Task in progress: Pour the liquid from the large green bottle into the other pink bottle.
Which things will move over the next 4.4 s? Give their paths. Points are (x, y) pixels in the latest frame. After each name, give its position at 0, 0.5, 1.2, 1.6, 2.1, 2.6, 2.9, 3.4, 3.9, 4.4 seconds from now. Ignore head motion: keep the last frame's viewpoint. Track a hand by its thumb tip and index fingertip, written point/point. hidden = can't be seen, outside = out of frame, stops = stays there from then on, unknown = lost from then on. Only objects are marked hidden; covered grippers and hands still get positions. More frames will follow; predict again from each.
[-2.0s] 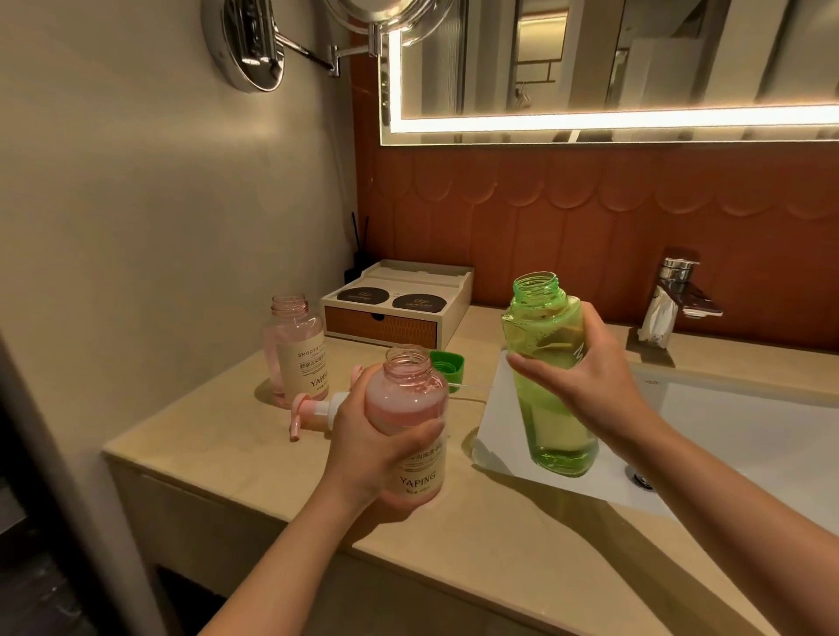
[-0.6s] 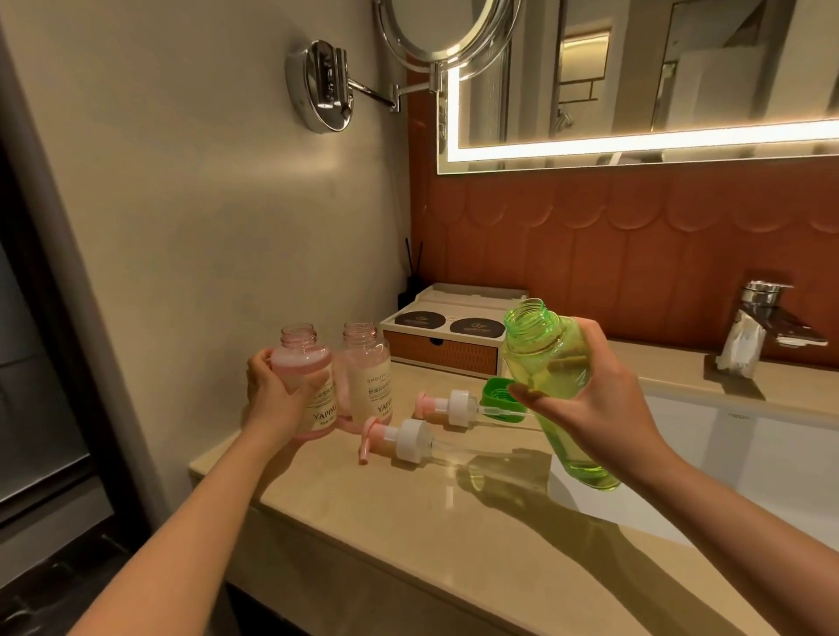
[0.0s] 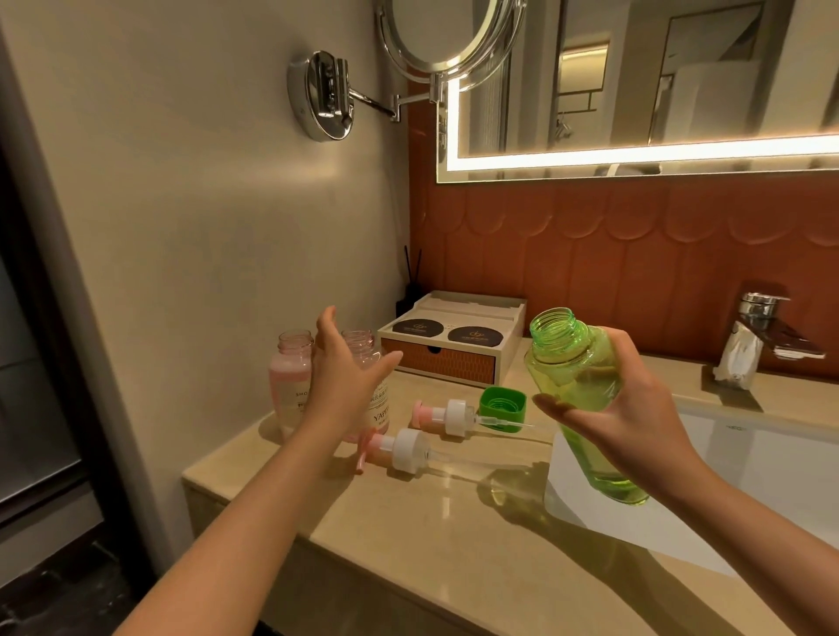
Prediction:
pink bottle: (366, 387) (366, 387) (383, 362) (461, 378) (524, 499) (553, 488) stops
large green bottle: (586, 405) (600, 404) (616, 403) (647, 415) (682, 458) (674, 444) (663, 425) (659, 397) (666, 387) (671, 383)
left hand: (400, 351)/(335, 299) (412, 358)/(344, 304) (414, 333)/(361, 310) (497, 345)/(452, 303) (575, 488)/(510, 406) (597, 455)/(517, 402) (595, 460)/(516, 402) stops
right hand: (533, 409)/(569, 338) (541, 409)/(579, 337) (557, 408)/(593, 333) (586, 422)/(616, 345) (623, 470)/(638, 383) (618, 468)/(623, 373) (608, 461)/(610, 366) (601, 440)/(593, 338) (599, 433)/(583, 328) (600, 432)/(579, 326)

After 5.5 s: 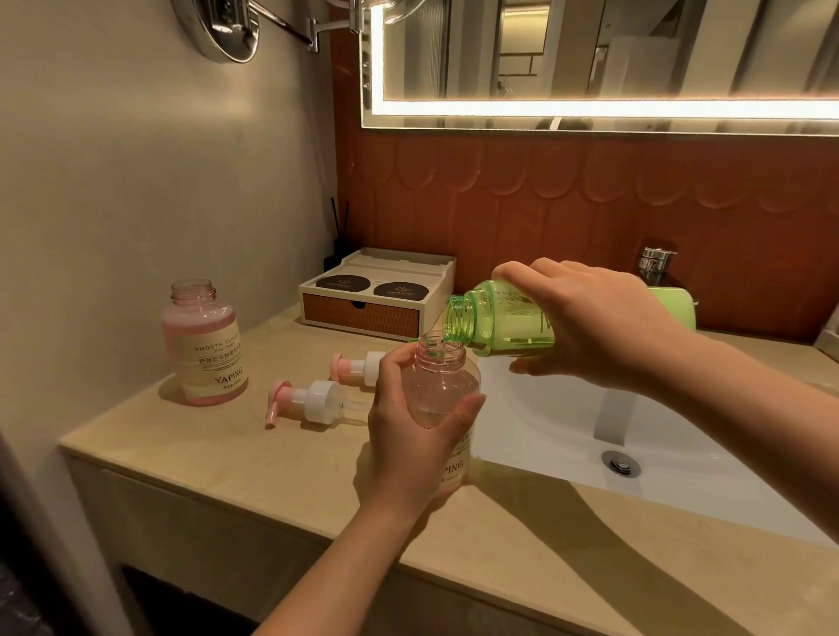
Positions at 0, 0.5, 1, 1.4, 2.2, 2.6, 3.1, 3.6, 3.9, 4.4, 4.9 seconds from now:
large green bottle: (568, 317) (570, 317) (570, 315) (570, 314) (573, 309) (575, 310) (578, 306) (582, 303) (583, 301) (586, 292) (586, 284)
right hand: (499, 364)/(479, 261) (502, 365)/(480, 261) (499, 367)/(478, 261) (499, 369)/(477, 261) (502, 365)/(477, 261) (503, 365)/(478, 260) (509, 361)/(482, 258) (511, 365)/(484, 258) (514, 363)/(484, 259) (515, 363)/(483, 255) (519, 358)/(482, 253)

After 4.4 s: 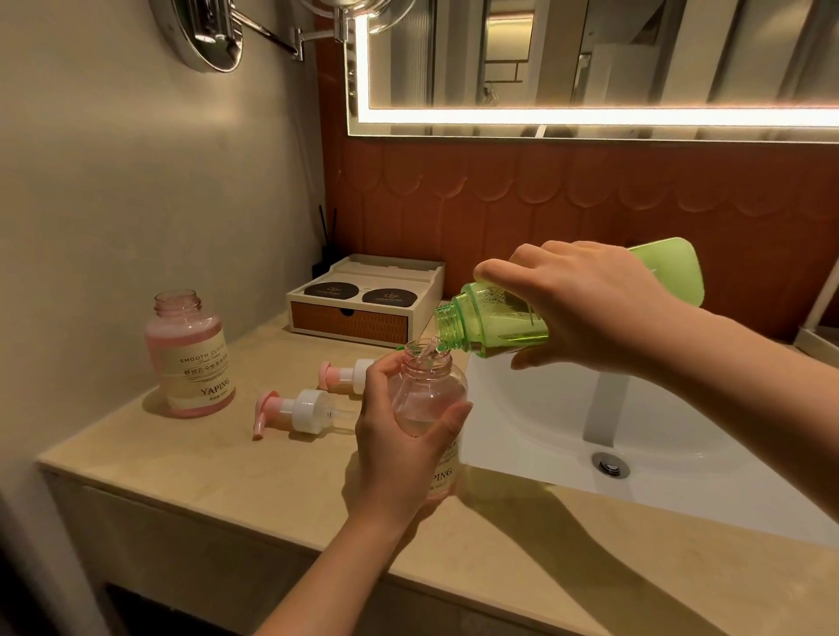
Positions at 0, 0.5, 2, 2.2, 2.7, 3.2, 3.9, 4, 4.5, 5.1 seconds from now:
pink bottle: (429, 424) (428, 423) (426, 424) (427, 426) (428, 426) (428, 426) (427, 425) (427, 426) (341, 345) (277, 325)
large green bottle: (568, 299) (568, 291) (532, 244) (527, 240) (517, 230) (532, 253) (516, 353) (516, 362) (495, 310) (365, 276)
left hand: (472, 402)/(409, 349) (472, 403)/(411, 350) (474, 407)/(418, 354) (473, 406)/(414, 346) (458, 412)/(416, 343) (472, 406)/(418, 356) (477, 416)/(419, 356) (471, 418)/(422, 358) (381, 325)/(333, 269) (312, 295)/(264, 263)
right hand: (500, 369)/(467, 263) (504, 364)/(466, 261) (480, 309)/(415, 260) (474, 300)/(412, 260) (471, 293)/(411, 257) (481, 316)/(422, 264) (470, 388)/(464, 308) (465, 386)/(467, 307) (445, 269)/(478, 243) (335, 256)/(373, 226)

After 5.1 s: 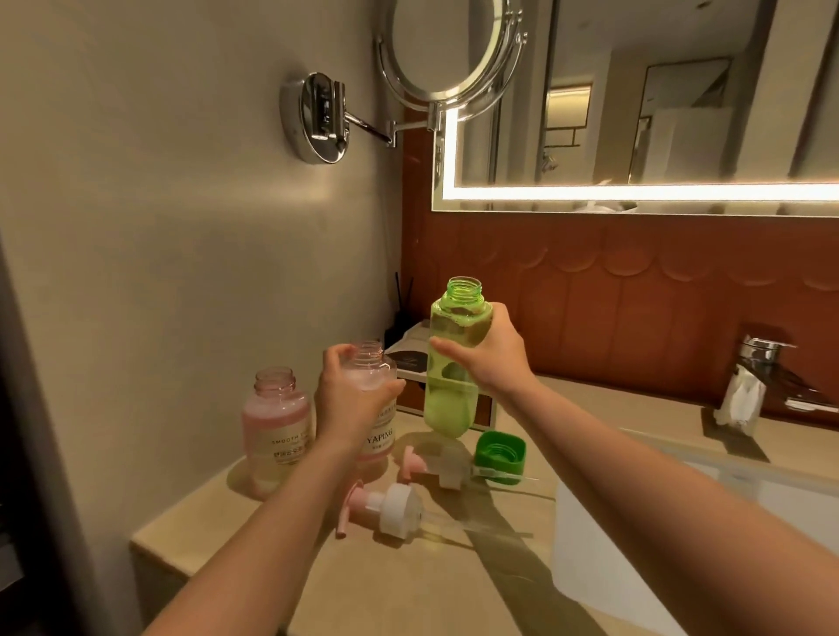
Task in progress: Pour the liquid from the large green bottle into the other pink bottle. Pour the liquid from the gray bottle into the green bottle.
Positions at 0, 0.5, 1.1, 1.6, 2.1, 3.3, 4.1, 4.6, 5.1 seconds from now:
large green bottle: (456, 359) (435, 382) (431, 392) stops
left hand: (401, 377)/(355, 342) (396, 394)/(351, 359) (401, 343)/(376, 310) (664, 505)/(652, 478) outside outside outside outside outside
right hand: (429, 340)/(466, 308) (404, 363)/(438, 336) (470, 341)/(486, 318) (702, 485)/(681, 492) outside outside outside outside outside

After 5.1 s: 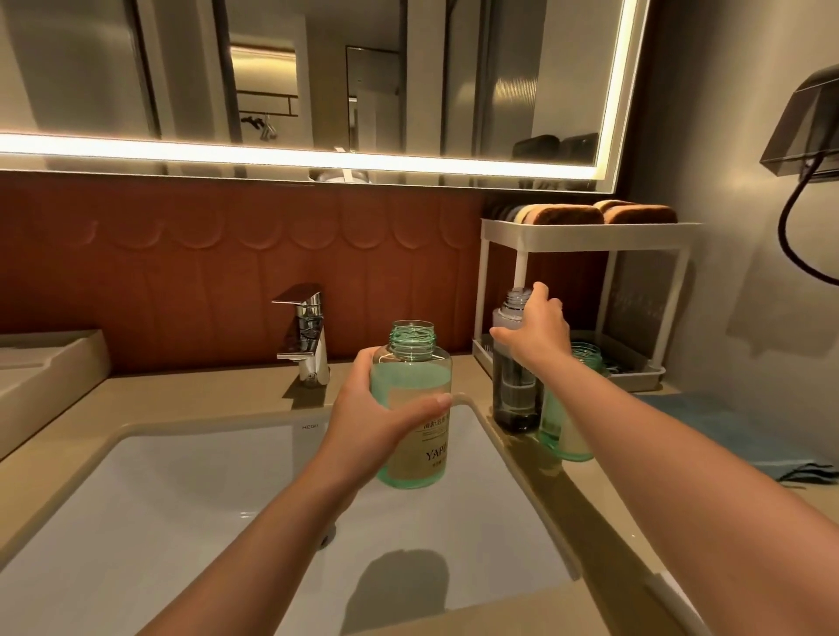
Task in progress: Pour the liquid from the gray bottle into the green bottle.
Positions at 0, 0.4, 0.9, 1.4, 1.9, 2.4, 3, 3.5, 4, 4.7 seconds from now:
small mint green bottle: (412, 407) (393, 437) outside outside outside outside outside outside outside outside
tall gray bottle: (516, 363) (509, 367) (545, 545) (529, 573) (523, 564) (525, 555) (526, 524) (539, 493) (544, 478) (544, 477)
left hand: (451, 397)/(412, 350) (447, 431)/(400, 361) outside/(366, 528) outside/(349, 551) outside/(356, 556) outside/(350, 562) outside/(350, 555) stops
right hand: (493, 326)/(532, 286) (489, 321)/(528, 272) (509, 492)/(533, 381) (490, 538)/(528, 398) (476, 557)/(511, 451) outside/(463, 456) outside/(432, 438) outside/(423, 422) (464, 614)/(425, 426) (469, 611)/(425, 423)

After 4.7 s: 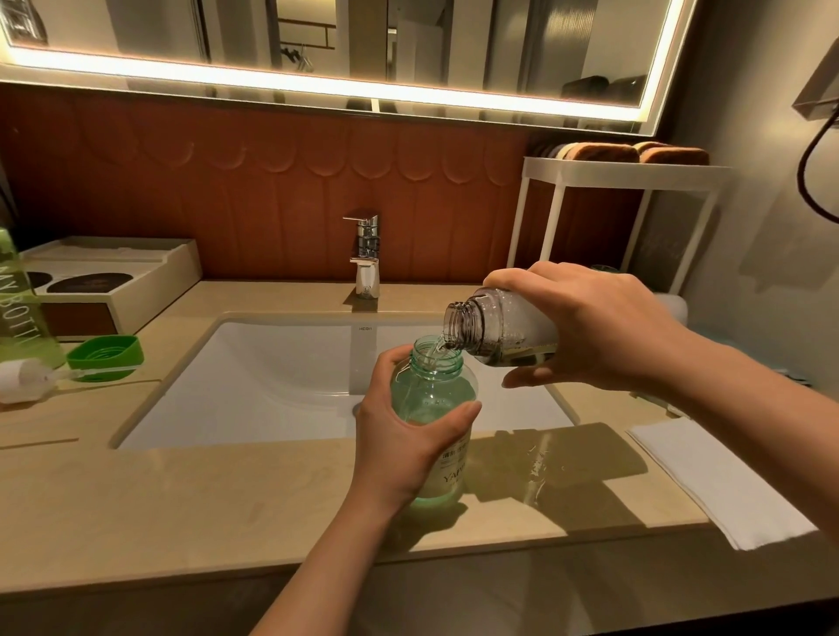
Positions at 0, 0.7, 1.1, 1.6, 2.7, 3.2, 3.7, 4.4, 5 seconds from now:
tall gray bottle: (562, 324) (564, 322) (565, 321) (569, 318) (570, 315) (572, 313) (571, 312) (566, 322) (549, 341)

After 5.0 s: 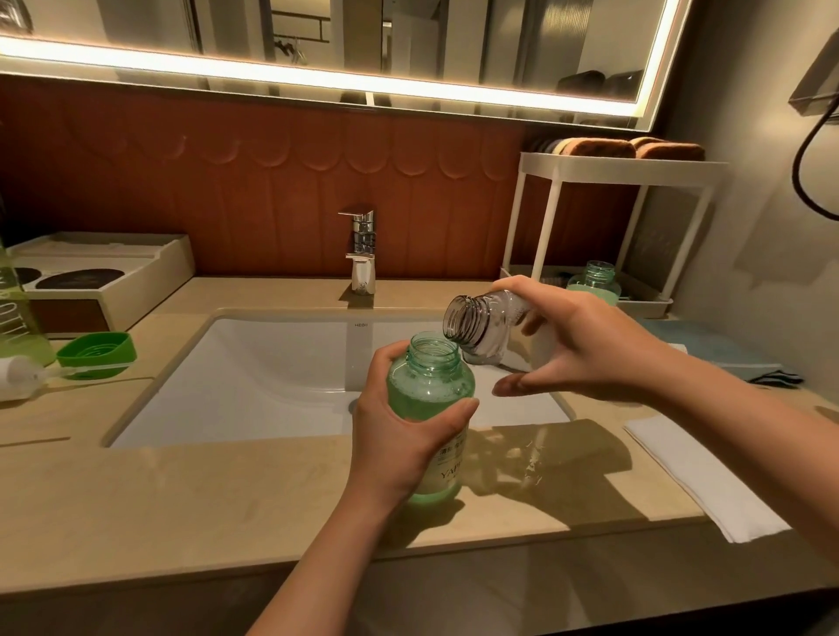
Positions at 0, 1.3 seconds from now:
small mint green bottle: (431, 420) (493, 381)
tall gray bottle: (547, 337) (644, 351)
left hand: (480, 411)/(430, 348) (538, 367)/(489, 312)
right hand: (492, 397)/(475, 286) (631, 306)/(648, 268)

